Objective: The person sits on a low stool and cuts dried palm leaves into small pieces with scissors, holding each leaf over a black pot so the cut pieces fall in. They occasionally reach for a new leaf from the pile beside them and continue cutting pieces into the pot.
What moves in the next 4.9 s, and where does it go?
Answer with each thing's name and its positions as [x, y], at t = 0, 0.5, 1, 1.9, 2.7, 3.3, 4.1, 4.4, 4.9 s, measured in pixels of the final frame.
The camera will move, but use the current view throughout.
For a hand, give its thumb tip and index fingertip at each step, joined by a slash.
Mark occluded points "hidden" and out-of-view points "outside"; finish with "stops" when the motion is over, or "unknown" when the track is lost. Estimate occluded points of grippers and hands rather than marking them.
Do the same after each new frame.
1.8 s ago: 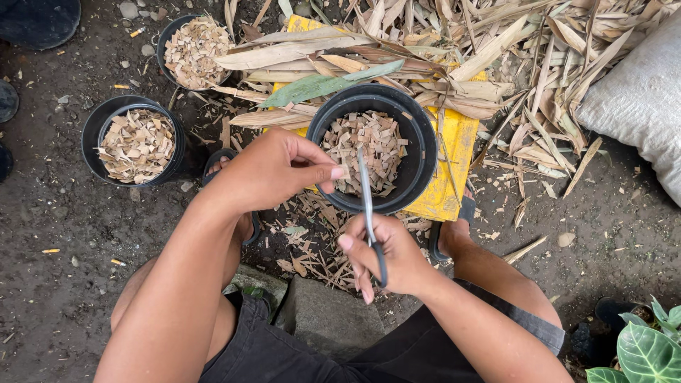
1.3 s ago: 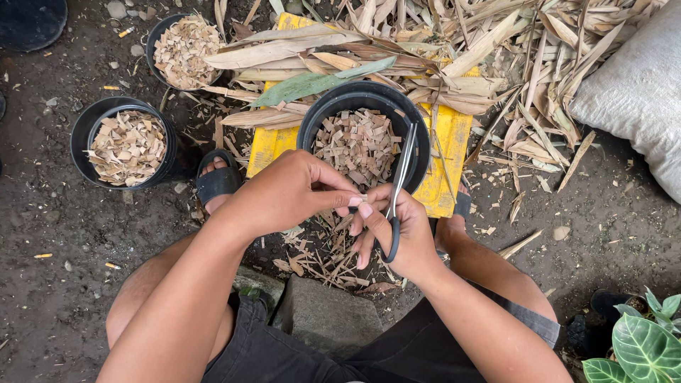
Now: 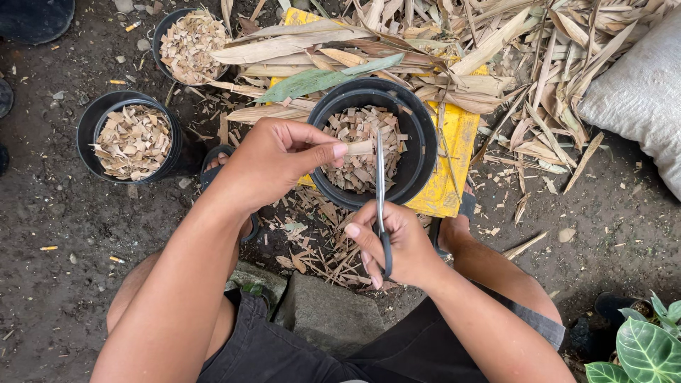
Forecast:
black-handled scissors: [381, 207] [367, 216] [364, 214] [364, 214] [363, 211] [363, 219] [399, 193] [402, 193] [405, 194]
left hand: [341, 152]/[344, 154] [345, 151]/[349, 153] [342, 153]/[346, 155] [351, 145]/[353, 164] [344, 162]/[350, 163] [342, 156]/[342, 154] [334, 117]/[347, 105] [338, 122]/[355, 119] [346, 137]/[367, 133]
right hand: [352, 230]/[356, 235] [340, 239]/[346, 243] [340, 245]/[341, 245] [346, 239]/[340, 245] [346, 235]/[347, 245] [343, 248]/[346, 253] [374, 208]/[369, 217] stops

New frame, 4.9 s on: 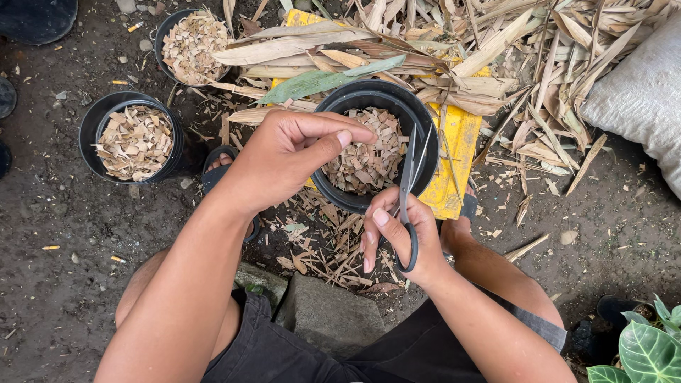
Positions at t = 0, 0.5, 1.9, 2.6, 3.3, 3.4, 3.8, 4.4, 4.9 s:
black-handled scissors: [406, 195] [407, 194] [420, 191] [447, 167] [487, 99] [483, 98] [474, 101] [553, 127] [398, 214]
long broad dried tan leaf: [284, 48] [284, 48] [306, 47] [272, 65] [281, 91] [285, 95] [235, 61] [273, 91] [311, 103]
left hand: [347, 138]/[369, 134] [311, 88]/[312, 98] [265, 67]/[265, 47] [207, 98]/[181, 17] [207, 125]/[205, 67] [207, 125]/[206, 68] [176, 96]/[167, 56] [217, 108]/[220, 88] [223, 112]/[223, 124]
right hand: [379, 211]/[372, 215] [380, 210]/[373, 214] [397, 213]/[384, 212] [424, 185]/[410, 185] [436, 111]/[458, 80] [436, 105]/[448, 88] [429, 108]/[445, 83] [509, 129]/[496, 124] [374, 236]/[371, 234]

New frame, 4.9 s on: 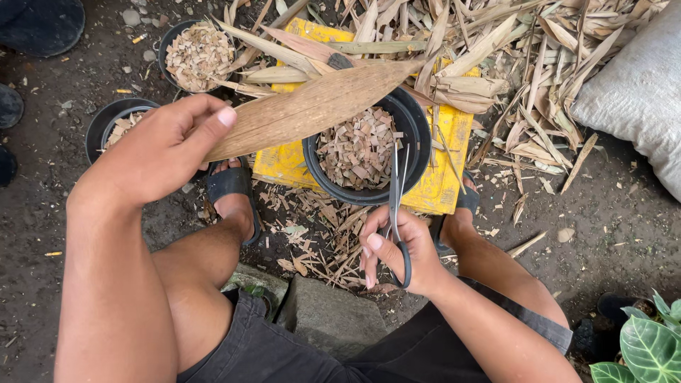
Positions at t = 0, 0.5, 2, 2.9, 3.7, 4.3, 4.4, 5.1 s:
black-handled scissors: [395, 215] [376, 211] [395, 205] [382, 210] [378, 209] stops
long broad dried tan leaf: [309, 109] [288, 140] [277, 157] [276, 159] [283, 161] [285, 160] [283, 156] [287, 162]
left hand: [225, 118]/[224, 130] [212, 141]/[205, 125] [202, 158]/[197, 136] [211, 160]/[206, 140] [225, 158]/[220, 139] [232, 157]/[225, 134] [233, 155]/[224, 134] [236, 159]/[230, 138]
right hand: [372, 237]/[368, 235] [357, 235]/[352, 235] [374, 228]/[368, 230] [361, 235]/[361, 241] [353, 236]/[358, 241] [353, 234]/[362, 244] [356, 233]/[358, 241] [349, 236]/[352, 242]

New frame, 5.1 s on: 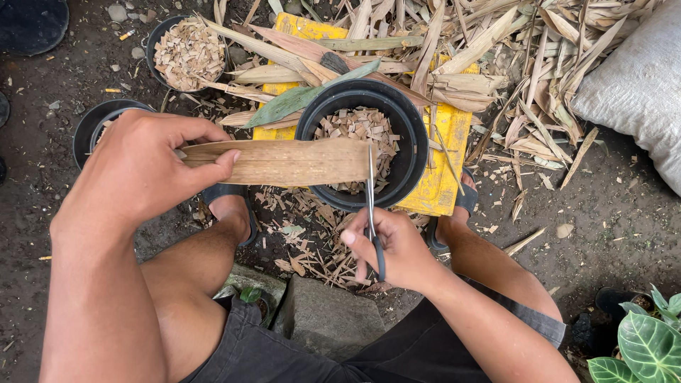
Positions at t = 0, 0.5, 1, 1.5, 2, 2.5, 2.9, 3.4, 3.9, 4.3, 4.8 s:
long broad dried tan leaf: [281, 162] [279, 161] [279, 169] [279, 169] [279, 159] [276, 150] [286, 168] [280, 169] [281, 166] [275, 146] [287, 172]
left hand: [229, 160]/[222, 138] [226, 162]/[221, 140] [223, 166]/[220, 142] [222, 167]/[221, 144] [229, 161]/[223, 138] [231, 151]/[221, 129] [244, 167]/[242, 143] [235, 165]/[231, 141] [240, 165]/[234, 140] [238, 148]/[228, 128] [248, 167]/[244, 144]

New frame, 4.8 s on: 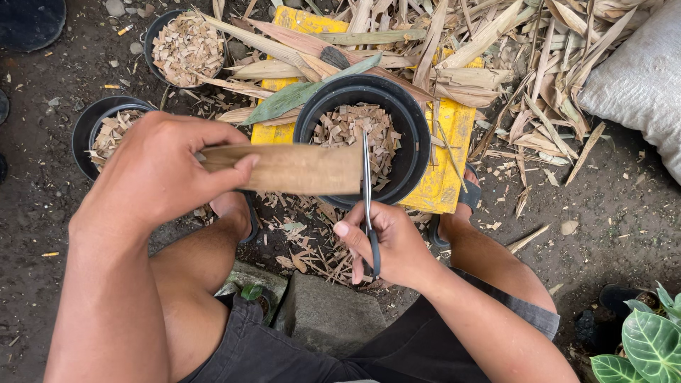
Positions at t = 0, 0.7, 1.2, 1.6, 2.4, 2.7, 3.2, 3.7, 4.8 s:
black-handled scissors: [368, 204] [366, 204] [360, 210] [354, 218] [355, 215] [359, 209] [354, 217] [361, 207] [358, 210]
long broad dried tan leaf: [287, 168] [289, 164] [297, 174] [295, 150] [301, 156] [300, 166] [302, 154] [304, 160] [315, 178]
left hand: [248, 164]/[244, 141] [258, 160]/[251, 137] [269, 169]/[263, 148] [271, 149]/[261, 132] [284, 162]/[273, 143] [288, 166]/[275, 152] [289, 154]/[275, 140] [294, 165]/[283, 151] [312, 184]/[301, 171]
right hand: [341, 230]/[347, 239] [340, 228]/[346, 238] [334, 234]/[341, 241] [330, 241]/[337, 246] [328, 243]/[339, 249] [332, 236]/[339, 242] [329, 246]/[333, 246] [337, 230]/[339, 239] [331, 235]/[343, 244]

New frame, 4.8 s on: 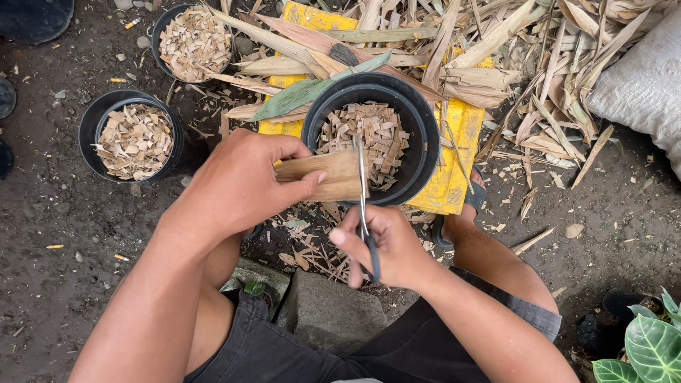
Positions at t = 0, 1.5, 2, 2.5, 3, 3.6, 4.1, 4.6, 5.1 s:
black-handled scissors: [363, 209] [359, 215] [360, 213] [359, 214] [360, 214] [393, 195] [399, 185] [405, 180] [368, 216]
long broad dried tan leaf: [321, 176] [312, 147] [327, 177] [329, 157] [333, 166] [347, 191] [340, 199] [338, 171] [331, 169]
left hand: [319, 181]/[307, 168] [314, 149]/[298, 143] [332, 177]/[320, 164] [331, 155]/[316, 153] [336, 161]/[326, 162] [352, 190]/[359, 179] [337, 219]/[333, 228] [331, 180]/[333, 176] [324, 174]/[325, 179]
right hand: [336, 233]/[347, 242] [337, 247]/[340, 249] [333, 241]/[343, 247] [337, 244]/[338, 244] [333, 242]/[346, 250] [361, 215]/[352, 205] [364, 218]/[363, 198] [376, 200]/[368, 190] [344, 242]/[352, 247]

